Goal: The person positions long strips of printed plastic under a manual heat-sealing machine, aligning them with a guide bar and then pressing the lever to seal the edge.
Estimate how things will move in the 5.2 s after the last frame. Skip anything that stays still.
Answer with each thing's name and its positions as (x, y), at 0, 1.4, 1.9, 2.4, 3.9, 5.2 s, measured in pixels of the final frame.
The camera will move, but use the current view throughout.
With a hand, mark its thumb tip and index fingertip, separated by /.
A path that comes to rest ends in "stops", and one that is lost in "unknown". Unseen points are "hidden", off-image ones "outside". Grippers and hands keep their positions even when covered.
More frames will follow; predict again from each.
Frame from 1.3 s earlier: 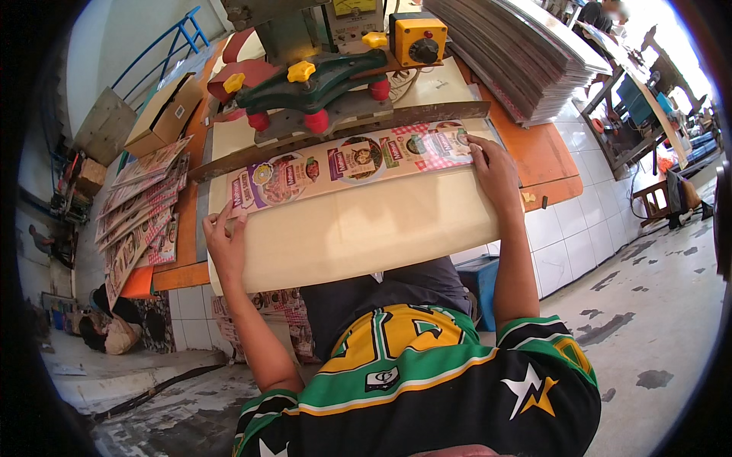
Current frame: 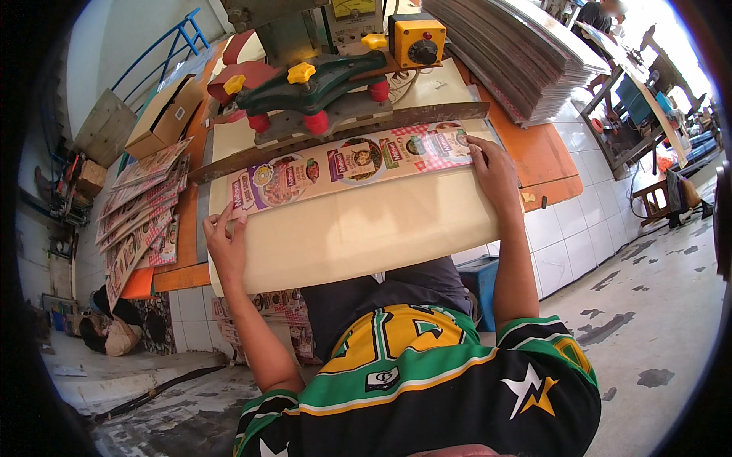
left hand: (243, 216)/(232, 205) (239, 214)/(227, 200) (234, 200)/(227, 188) (234, 202)/(227, 189) (228, 208)/(214, 194) (214, 221)/(211, 222)
right hand: (475, 148)/(472, 139) (471, 147)/(469, 139) (468, 147)/(467, 138) (468, 147)/(466, 138) (473, 148)/(474, 134) (487, 145)/(489, 126)

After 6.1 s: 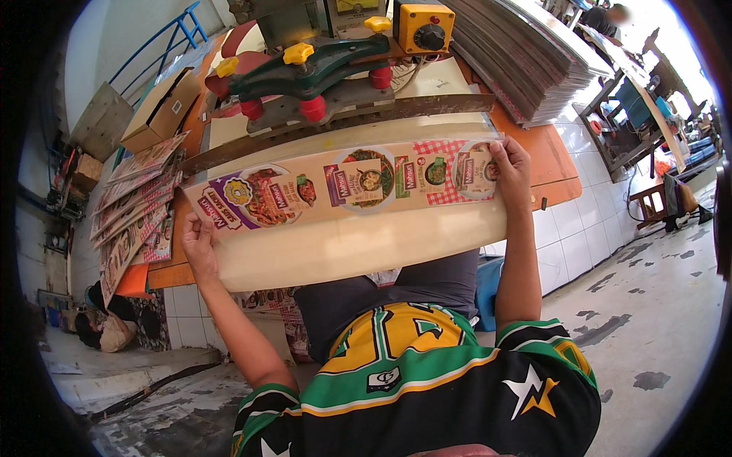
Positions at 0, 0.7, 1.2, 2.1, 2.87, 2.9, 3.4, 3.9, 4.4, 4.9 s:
printed strip in clear plastic sleeve: (349, 181) (346, 182) (345, 180) (331, 208) (318, 223) (317, 224) (315, 221) (336, 221) (441, 245) (547, 170)
left hand: (207, 220)/(205, 216) (202, 219)/(200, 216) (197, 218)/(195, 217) (154, 242)/(141, 239) (440, 201)/(439, 188) (441, 201)/(440, 189) (438, 188)/(436, 187) (290, 186)/(303, 189) (91, 286)/(94, 280) (102, 338)/(106, 335)
right hand: (494, 143)/(489, 150) (495, 147)/(487, 157) (480, 161)/(471, 163) (450, 189)/(442, 179) (415, 206)/(406, 204) (414, 205)/(406, 204) (411, 207)/(404, 207) (417, 208)/(407, 202) (587, 186)/(581, 176) (636, 217)/(632, 203)

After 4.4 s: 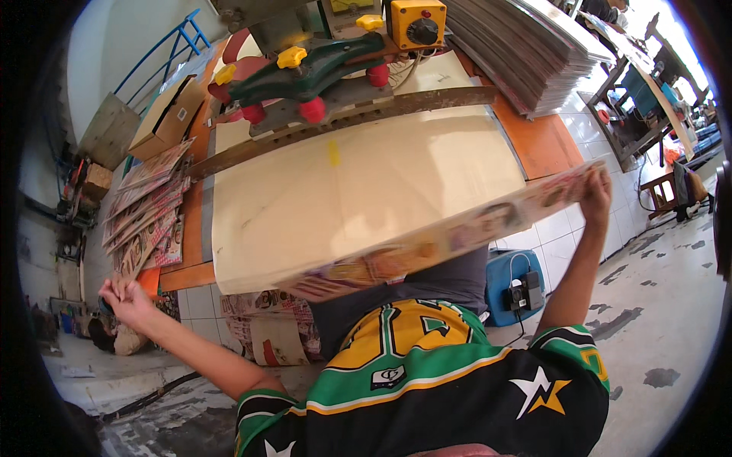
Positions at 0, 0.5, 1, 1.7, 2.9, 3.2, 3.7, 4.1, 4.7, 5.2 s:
printed strip in clear plastic sleeve: (446, 240) (551, 160) (500, 180) (454, 212) (249, 270) (162, 227) (133, 190) (142, 185) (147, 180) (141, 179)
left hand: (100, 295)/(103, 289) (113, 345)/(117, 342) (158, 406)/(165, 398) (246, 351)/(249, 346) (259, 297)/(256, 281) (146, 248)/(151, 237) (110, 192)/(110, 199) (156, 184)/(152, 181) (159, 187)/(149, 177) (217, 244)/(213, 229)
right hand: (592, 174)/(585, 164) (643, 204)/(638, 190) (621, 186)/(615, 172) (610, 178)/(602, 165) (434, 229)/(420, 222) (456, 201)/(447, 204) (456, 203)/(447, 205) (456, 205)/(447, 206) (459, 204)/(449, 207) (614, 90)/(605, 85)

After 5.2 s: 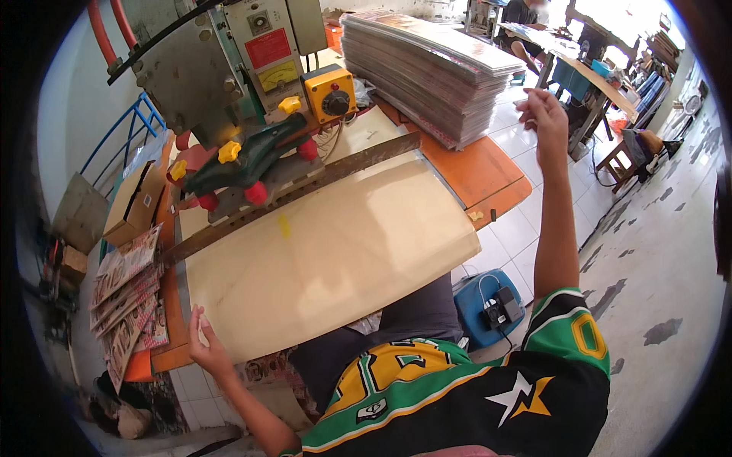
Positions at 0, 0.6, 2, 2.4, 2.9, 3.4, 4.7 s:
printed strip in clear plastic sleeve: (440, 39) (440, 39) (437, 33) (459, 40) (483, 55) (513, 53) (332, 270)
left hand: (201, 320)/(195, 307) (217, 320)/(213, 309) (217, 320)/(215, 310) (218, 320)/(215, 310) (214, 319)/(211, 309) (217, 318)/(215, 308) (186, 341)/(185, 315)
right hand: (531, 95)/(523, 93) (525, 59)/(529, 66) (525, 42)/(526, 56) (566, 67)/(560, 74) (574, 102)/(561, 98) (594, 144)/(591, 131) (447, 174)/(426, 162)

